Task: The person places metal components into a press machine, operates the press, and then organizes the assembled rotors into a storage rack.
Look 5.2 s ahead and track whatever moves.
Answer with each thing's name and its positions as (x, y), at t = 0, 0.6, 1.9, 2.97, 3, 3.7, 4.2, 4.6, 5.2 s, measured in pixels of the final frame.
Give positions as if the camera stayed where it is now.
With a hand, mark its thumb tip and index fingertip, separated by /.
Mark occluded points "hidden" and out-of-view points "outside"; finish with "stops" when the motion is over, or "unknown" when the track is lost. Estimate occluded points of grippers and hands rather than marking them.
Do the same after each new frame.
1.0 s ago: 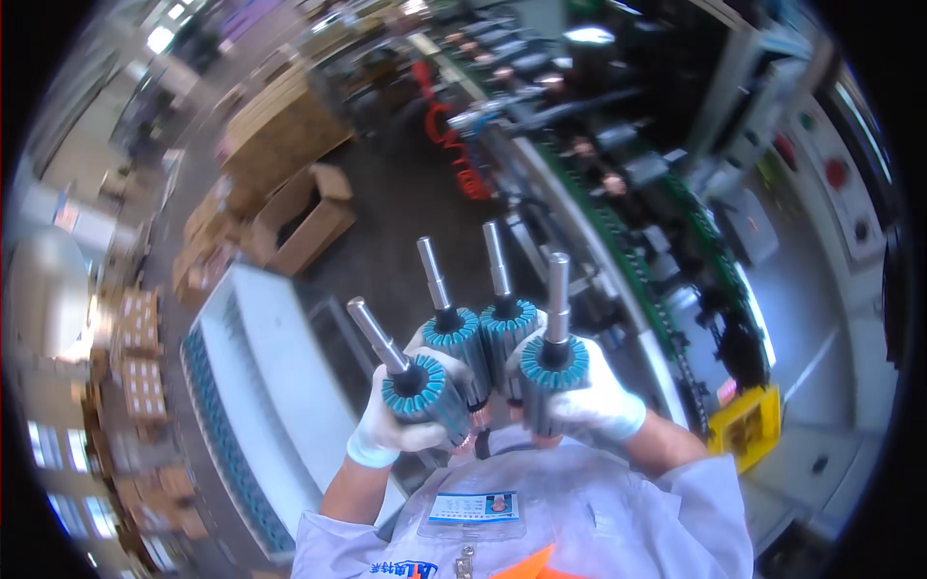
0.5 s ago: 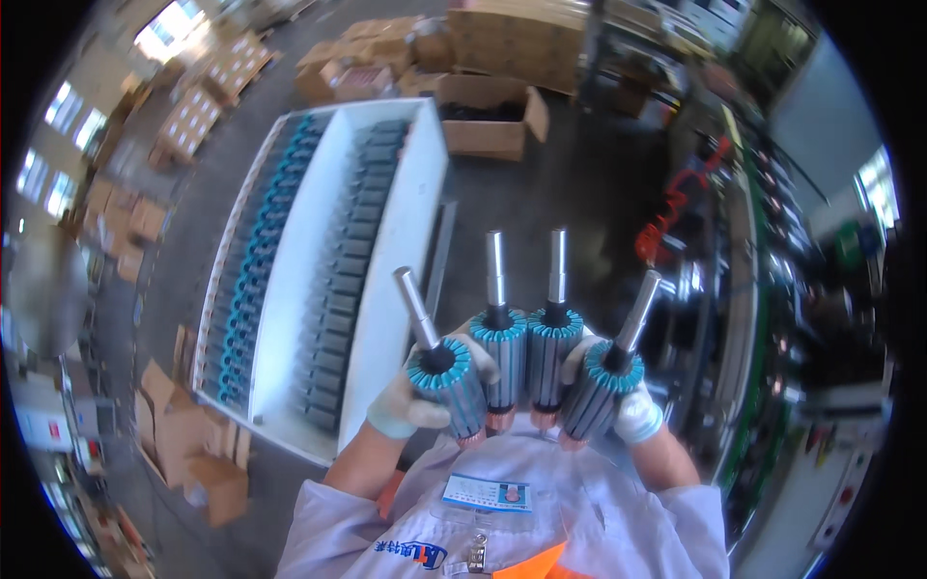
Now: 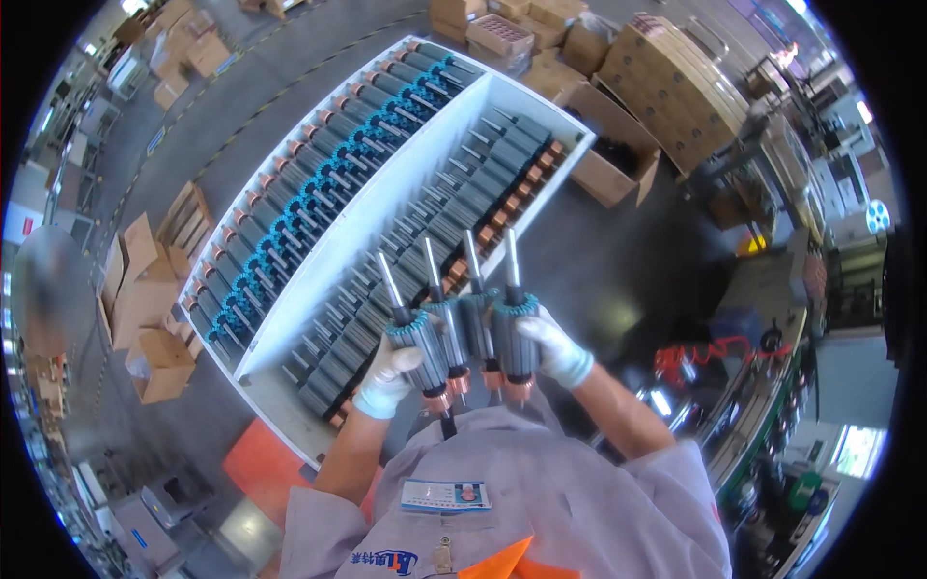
pair of rotors with teal ends: (432, 345) (458, 204) hidden hidden hidden hidden hidden hidden hidden
pair of rotors with teal ends: (501, 333) (487, 187) hidden hidden hidden hidden hidden hidden hidden
copper commutator ring: hidden hidden hidden hidden hidden hidden (837, 311) (843, 267) hidden
left hand: (418, 354)/(436, 320) (454, 199)/(459, 197) (425, 188)/(400, 190) (815, 251)/(818, 255) (816, 255)/(819, 261) (820, 307)/(820, 315) (835, 315)/(833, 318) (839, 265)/(836, 266) (836, 312)/(836, 312)
right hand: (517, 323)/(485, 304) (466, 167)/(460, 185) (573, 176)/(565, 170) (802, 239)/(801, 247) (802, 242)/(802, 250) (813, 246)/(806, 252) (843, 284)/(838, 291) (842, 310)/(842, 327) (833, 293)/(831, 313)

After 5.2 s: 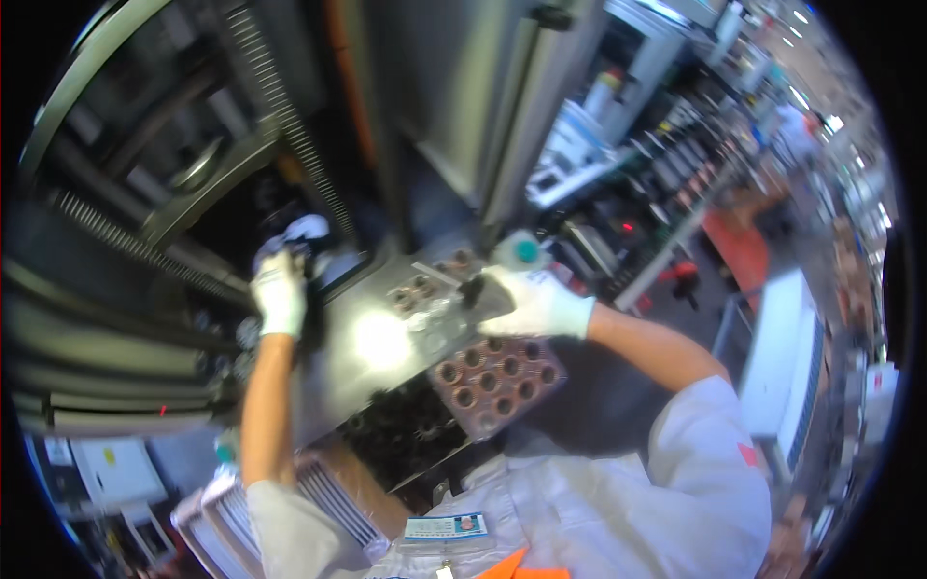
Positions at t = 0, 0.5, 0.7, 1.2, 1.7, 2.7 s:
steel rotor with black ends: (490, 295) (663, 189) (644, 187) hidden hidden hidden
black star-shaped end insulator: hidden hidden hidden hidden (382, 380) (272, 209)
slotted steel rotor core: hidden hidden hidden hidden (223, 385) (265, 402)
left hand: (297, 262)/(290, 262) (305, 257)/(286, 251) (302, 293)/(290, 265) (292, 296)/(273, 270) (262, 401)/(242, 378) (279, 422)/(255, 423)
right hand: (488, 327)/(485, 277) (644, 199)/(662, 178) (634, 201)/(643, 183) (450, 348)/(423, 331) (396, 388)/(381, 380) (280, 203)/(269, 186)

